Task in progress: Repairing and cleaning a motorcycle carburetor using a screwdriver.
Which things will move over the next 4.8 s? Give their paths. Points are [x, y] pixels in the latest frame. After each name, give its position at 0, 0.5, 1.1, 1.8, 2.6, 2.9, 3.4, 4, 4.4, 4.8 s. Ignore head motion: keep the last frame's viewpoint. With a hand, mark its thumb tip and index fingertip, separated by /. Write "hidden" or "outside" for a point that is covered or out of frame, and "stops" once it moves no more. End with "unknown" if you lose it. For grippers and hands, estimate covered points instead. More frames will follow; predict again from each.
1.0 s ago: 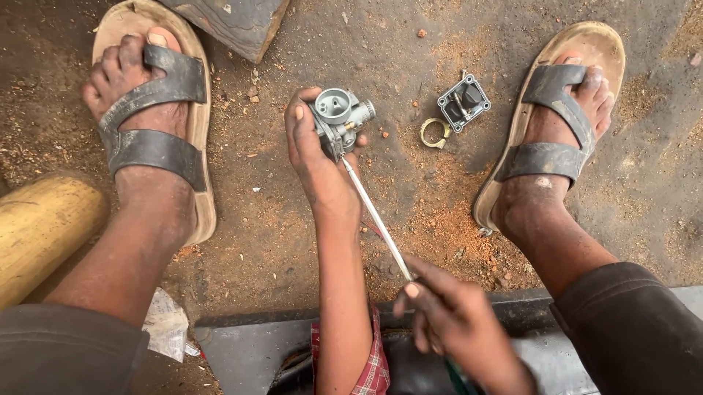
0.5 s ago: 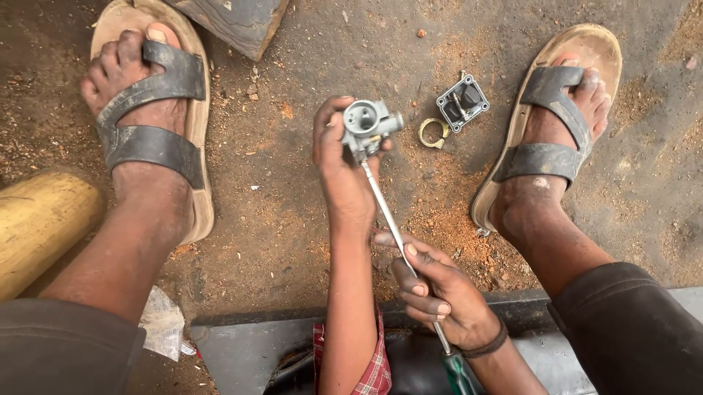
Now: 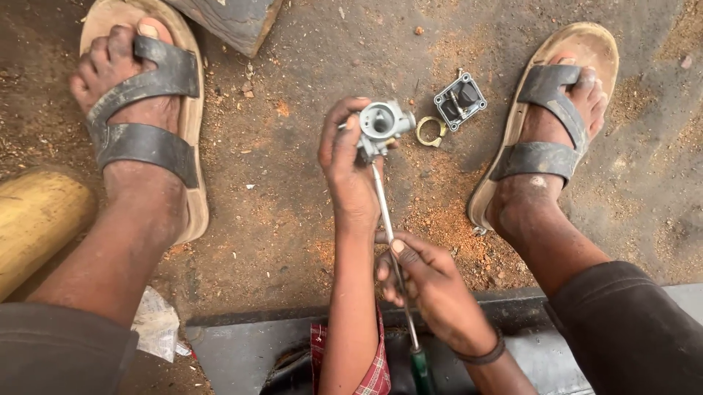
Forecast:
silver carburetor body: [380, 128] [371, 132] [405, 137] [400, 140] [378, 137] [388, 137] [392, 135] [397, 135] [384, 131] [381, 130]
long green-handled screwdriver: [403, 293] [416, 281] [418, 284] [420, 288] [416, 286] [418, 287] [415, 285] [416, 283] [429, 274] [427, 277]
left hand: [357, 122]/[365, 105] [344, 132]/[346, 116] [379, 135]/[381, 120] [377, 136]/[378, 122] [350, 129]/[357, 117] [360, 131]/[366, 118] [365, 126]/[372, 116] [369, 126]/[377, 114] [355, 122]/[363, 110] [349, 120]/[357, 108]
right hand: [398, 249]/[376, 240] [401, 242]/[392, 240] [399, 228]/[385, 231] [408, 214]/[395, 219] [398, 211]/[387, 218] [398, 214]/[393, 217] [408, 207]/[394, 211] [398, 207]/[405, 202] [397, 209]/[390, 216] [394, 210]/[398, 218]

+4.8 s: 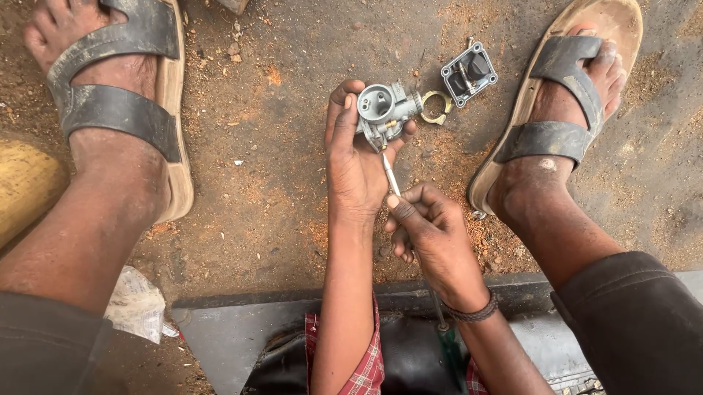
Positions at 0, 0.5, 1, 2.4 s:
silver carburetor body: [383, 113] [399, 115] [404, 116] [399, 112]
long green-handled screwdriver: [425, 272] [421, 276] [414, 277] [406, 275]
left hand: [349, 101]/[358, 88] [369, 101]/[380, 92] [375, 103]/[385, 92] [366, 101]/[376, 87]
right hand: [393, 200]/[396, 209] [401, 196]/[400, 206] [402, 196]/[395, 200] [390, 196]/[396, 194]

